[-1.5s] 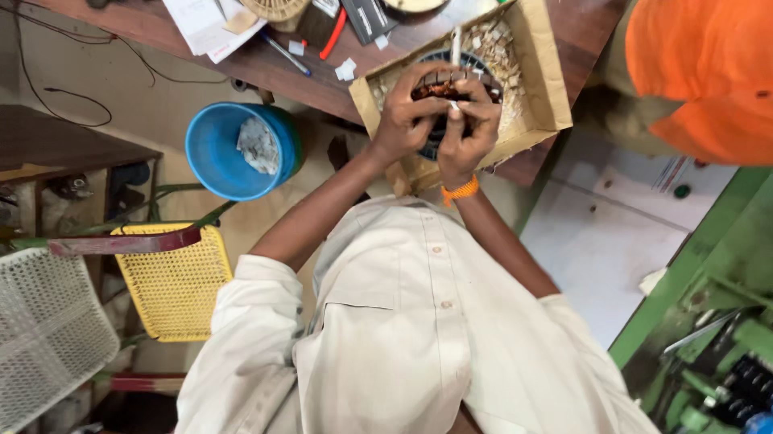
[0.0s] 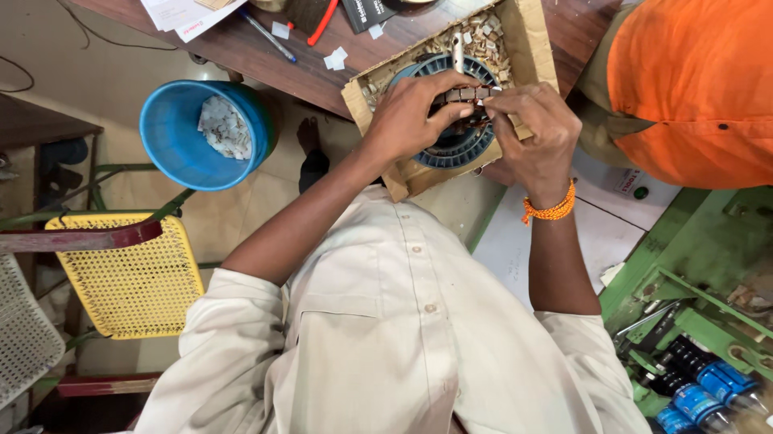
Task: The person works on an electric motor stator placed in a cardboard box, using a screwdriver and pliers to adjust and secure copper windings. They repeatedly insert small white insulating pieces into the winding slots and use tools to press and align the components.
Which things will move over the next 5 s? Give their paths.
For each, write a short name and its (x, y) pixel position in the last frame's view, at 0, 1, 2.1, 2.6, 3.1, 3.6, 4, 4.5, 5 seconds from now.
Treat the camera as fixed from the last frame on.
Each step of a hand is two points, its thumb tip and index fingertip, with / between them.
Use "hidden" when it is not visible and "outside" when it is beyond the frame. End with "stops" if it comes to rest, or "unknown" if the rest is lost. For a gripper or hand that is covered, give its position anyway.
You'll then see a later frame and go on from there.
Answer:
copper-wound motor stator with shaft: (465, 99) (470, 99) (471, 95) (467, 99) (475, 100) (485, 94) (485, 95) (471, 140) (461, 139)
small white insulating piece: (479, 102) (508, 100) (479, 98) (481, 102) (481, 101) (484, 100) (482, 97) (479, 151) (467, 158)
left hand: (470, 110)/(474, 84) (482, 111)/(484, 78) (477, 110)/(489, 74) (477, 106)/(484, 81) (483, 105)/(489, 77) (494, 103)/(494, 76) (487, 104)/(489, 76) (471, 176)/(479, 125) (471, 166)/(456, 127)
right hand: (499, 109)/(493, 102) (517, 98)/(520, 94) (494, 100)/(494, 100) (496, 101)/(497, 102) (501, 106)/(491, 102) (494, 106)/(489, 102) (492, 107)/(484, 97) (474, 152)/(495, 120) (464, 158)/(480, 128)

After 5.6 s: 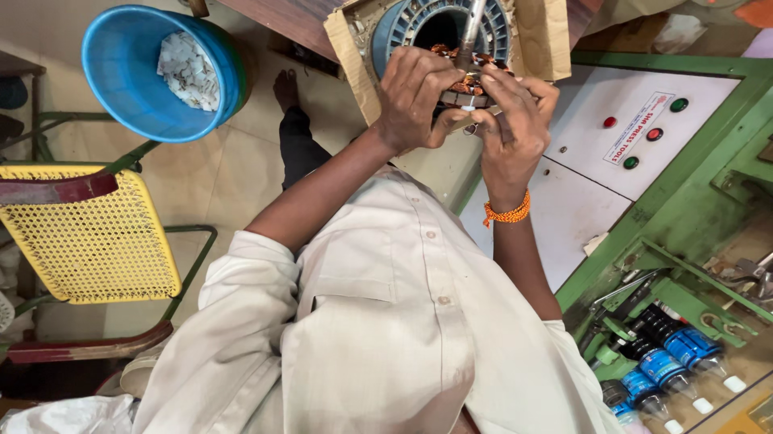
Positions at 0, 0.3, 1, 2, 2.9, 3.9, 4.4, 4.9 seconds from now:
copper-wound motor stator with shaft: (466, 82) (466, 80) (478, 63) (485, 40) (481, 28) stops
small white insulating piece: (469, 107) (469, 108) (476, 60) hidden hidden hidden hidden hidden
metal scissors: hidden hidden hidden (479, 146) (479, 146) (495, 131) stops
left hand: (471, 114)/(457, 72) (472, 113)/(455, 73) (470, 85)/(464, 31) (495, 16)/outside (433, 17)/outside (309, 44)/outside (295, 45)/(303, 29) (311, 5)/outside
right hand: (465, 107)/(483, 77) (466, 105)/(484, 81) (475, 68)/(512, 17) (529, 66)/(538, 42) (529, 66)/(539, 47) (499, 124)/(496, 123) (493, 130)/(489, 124) (512, 123)/(494, 121)

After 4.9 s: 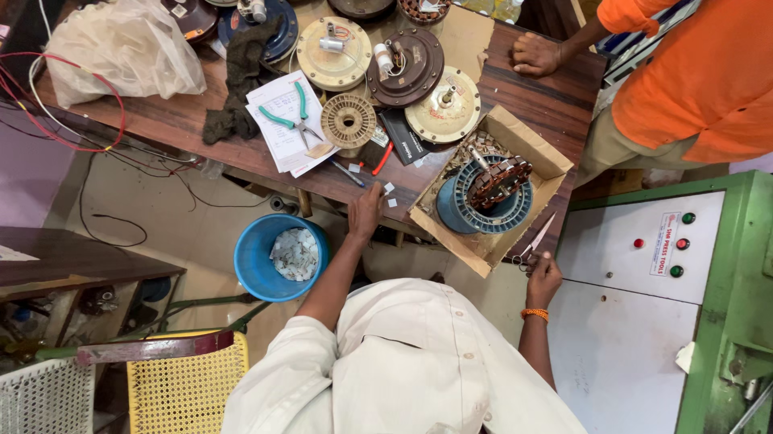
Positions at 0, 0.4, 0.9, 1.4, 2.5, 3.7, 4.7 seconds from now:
metal scissors: (533, 247) (533, 245) (533, 246) (527, 253) (478, 223) (476, 172) (449, 208)
small white insulating piece: hidden hidden hidden hidden (432, 150) (412, 194) (431, 192)
left hand: (386, 194)/(381, 185) (376, 182)/(372, 172) (376, 173)/(375, 168) (390, 159)/(389, 159) (432, 148)/(433, 139) (413, 193)/(417, 191) (429, 193)/(434, 182)
right hand: (547, 248)/(532, 250) (511, 250)/(520, 250) (522, 253)/(528, 254) (522, 265)/(541, 257) (461, 259)/(459, 237) (464, 216)/(455, 188) (441, 244)/(439, 228)

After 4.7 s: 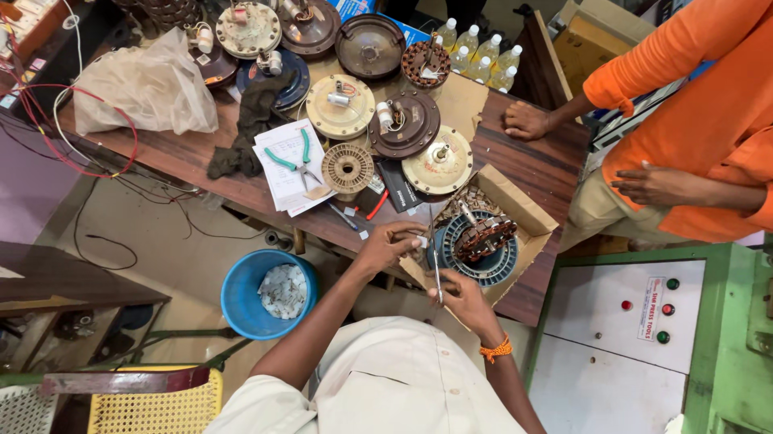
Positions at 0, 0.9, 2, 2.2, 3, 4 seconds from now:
metal scissors: (435, 259) (451, 253) (442, 260) (438, 259) (450, 254) (430, 260)
small white insulating piece: (422, 241) (429, 210) (432, 220) (427, 220) (426, 228) (420, 224)
left hand: (419, 242)/(425, 232) (421, 208)/(422, 209) (427, 215)/(428, 217) (424, 214)/(425, 217) (420, 226)/(423, 224) (417, 222)/(418, 221)
right hand: (428, 292)/(427, 276) (434, 295)/(434, 275) (435, 309)/(427, 280) (433, 308)/(427, 283) (434, 291)/(432, 276) (424, 313)/(416, 285)

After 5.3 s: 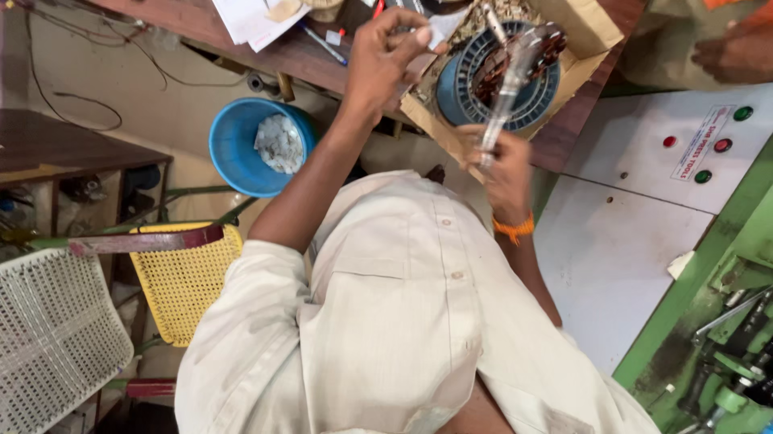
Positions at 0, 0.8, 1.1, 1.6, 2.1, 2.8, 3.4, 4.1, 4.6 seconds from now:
metal scissors: (504, 102) (538, 140) stops
small white insulating piece: (434, 36) (419, 90) (446, 106) (458, 109) (469, 109) (444, 92) (445, 91) (491, 106) (424, 100)
left hand: (426, 35)/(427, 27) (413, 90)/(411, 90) (443, 104)/(439, 102) (452, 104)/(451, 95) (463, 108)/(465, 107) (438, 93)/(435, 90) (440, 97)/(439, 87) (415, 64)/(418, 62) (418, 99)/(417, 93)
right hand: (472, 154)/(467, 134) (575, 143)/(575, 127) (448, 104)/(450, 82) (462, 106)/(468, 95) (477, 115)/(482, 107) (454, 92)/(455, 82) (448, 92)/(445, 85) (493, 103)/(492, 100) (431, 112)/(439, 97)

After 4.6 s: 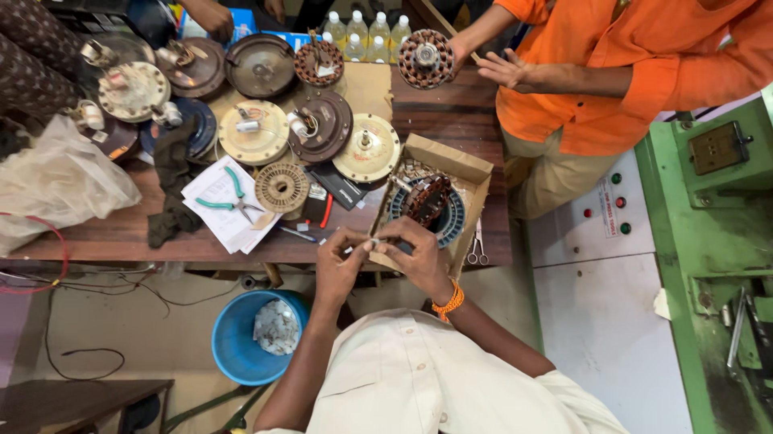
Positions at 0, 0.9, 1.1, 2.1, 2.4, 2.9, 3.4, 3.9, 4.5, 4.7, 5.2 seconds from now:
small white insulating piece: (373, 242) (397, 249) (398, 250) (409, 246) (406, 250) (412, 260) (474, 238) (462, 220) (435, 221) (438, 220) (439, 215)
left hand: (370, 244)/(368, 240) (392, 249)/(392, 243) (393, 249)/(396, 247) (398, 247)/(395, 241) (402, 253)/(404, 239) (411, 263)/(402, 254) (424, 218)/(406, 193) (423, 218)/(421, 192) (432, 212)/(428, 182) (432, 212)/(427, 179) (436, 212)/(434, 187)
right hand: (379, 248)/(381, 237) (400, 249)/(399, 245) (402, 251)/(402, 247) (406, 248)/(407, 241) (410, 249)/(412, 245) (418, 262)/(421, 262) (477, 240)/(477, 236) (463, 214)/(467, 215) (439, 221)/(441, 221) (443, 220)/(445, 220) (438, 214)/(446, 213)

